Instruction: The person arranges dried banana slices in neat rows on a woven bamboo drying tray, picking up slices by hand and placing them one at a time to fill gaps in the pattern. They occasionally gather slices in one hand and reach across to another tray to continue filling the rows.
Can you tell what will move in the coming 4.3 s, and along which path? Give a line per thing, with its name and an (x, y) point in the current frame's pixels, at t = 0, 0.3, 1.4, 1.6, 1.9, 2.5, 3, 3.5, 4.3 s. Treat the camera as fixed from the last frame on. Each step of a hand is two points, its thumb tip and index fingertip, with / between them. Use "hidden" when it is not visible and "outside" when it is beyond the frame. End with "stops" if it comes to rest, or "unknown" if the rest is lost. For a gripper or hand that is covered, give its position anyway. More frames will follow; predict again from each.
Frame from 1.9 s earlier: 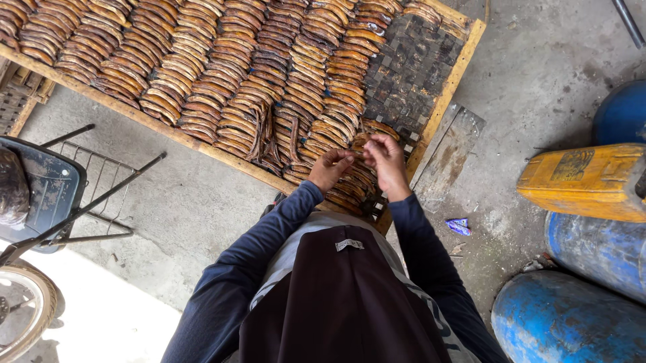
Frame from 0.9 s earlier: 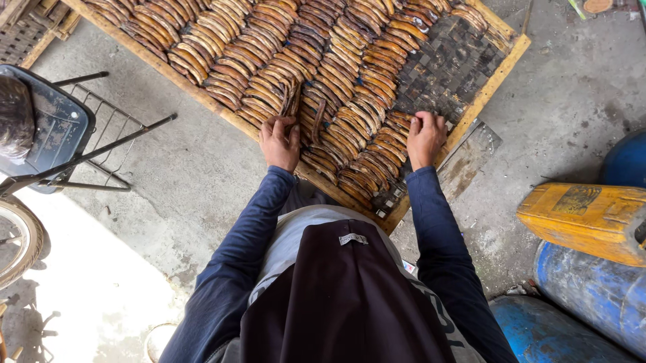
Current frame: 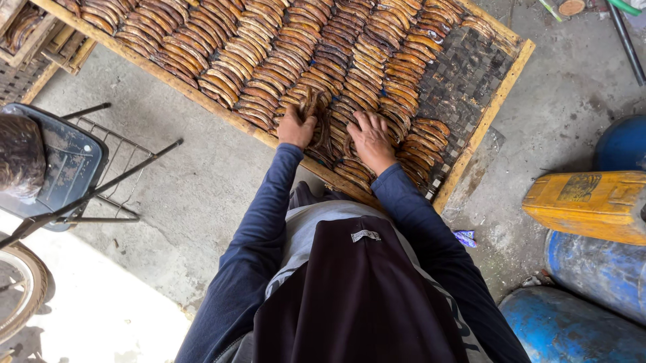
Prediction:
bunch of dried banana slices: (307, 106) (297, 111) (301, 146) (292, 149) (290, 152) (294, 136) (295, 137) (302, 135) (320, 151)
small bunch of dark banana slices: (323, 139) (323, 139) (323, 139) (323, 139) (320, 125) (326, 121) (333, 113) (305, 129) hidden
dried banana slice: (348, 141) (358, 131) (432, 114) (433, 117) (433, 117) (433, 117) (433, 117) (433, 117) hidden
left hand: (313, 119)/(299, 110) (302, 115)/(300, 108) (293, 140)/(303, 137) (286, 144)/(290, 142) (284, 145)/(288, 143) (296, 132)/(296, 131) (297, 131)/(298, 130) (308, 129)/(307, 123) (329, 152)/(325, 142)
right hand: (359, 134)/(351, 127) (367, 133)/(367, 125) (440, 112)/(438, 104) (363, 133)/(348, 124) (316, 142)/(318, 131) (332, 122)/(336, 111) (328, 119)/(331, 112) (315, 134)/(320, 124) (423, 111)/(422, 104)

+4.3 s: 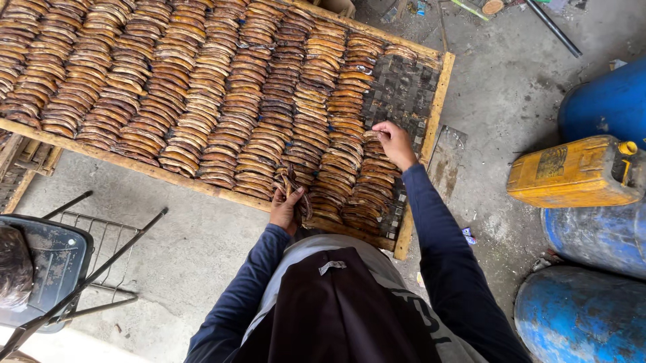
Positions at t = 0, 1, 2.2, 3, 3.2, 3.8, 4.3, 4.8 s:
bunch of dried banana slices: (292, 192) (317, 176) (305, 183) (311, 174) (307, 180) (300, 189) (309, 189) (311, 184)
dried banana slice: hidden (326, 164) (384, 126) (384, 126) (384, 126) hidden hidden hidden
dried banana slice: hidden hidden hidden (318, 162) (334, 165) (382, 119) stops
left hand: (299, 191)/(293, 183) (317, 175)/(317, 165) (301, 179)/(305, 175) (316, 179)/(313, 169) (310, 179)/(310, 173) (302, 188)/(301, 182) (304, 187)/(310, 178) (320, 185)/(316, 176)
right hand: (376, 133)/(373, 128) (335, 174)/(336, 160) (393, 122)/(393, 119) (319, 169)/(316, 158) (333, 161)/(334, 155) (380, 115)/(378, 110) (386, 110)/(383, 104) (318, 183)/(312, 168)

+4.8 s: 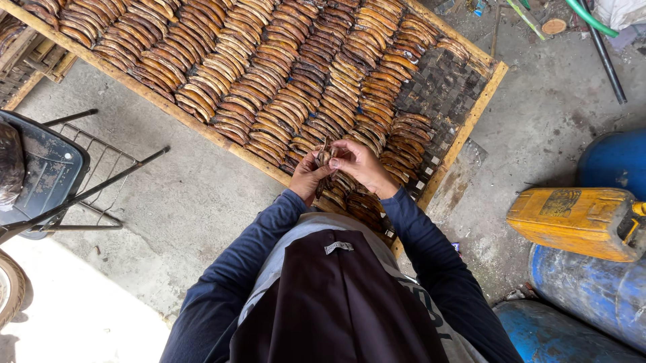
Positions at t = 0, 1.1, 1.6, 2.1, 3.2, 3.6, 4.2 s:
bunch of dried banana slices: (323, 161) (311, 171) (321, 164) (330, 169) (382, 97) (377, 95) (376, 101)
dried banana slice: (332, 153) (410, 108) (415, 108) (415, 108) hidden hidden hidden
dried banana slice: hidden hidden (327, 154) (344, 159) (407, 108) (409, 110) hidden
left hand: (332, 165)/(330, 154) (308, 164)/(314, 161) (323, 164)/(326, 158) (331, 163)/(332, 160) (394, 104)/(380, 96) (390, 96)/(381, 97) (389, 92)/(389, 90)
right hand: (331, 163)/(329, 146) (421, 105)/(415, 99) (330, 164)/(331, 153) (342, 167)/(340, 155) (417, 107)/(419, 103) (429, 112)/(426, 105) (413, 101)/(413, 93)

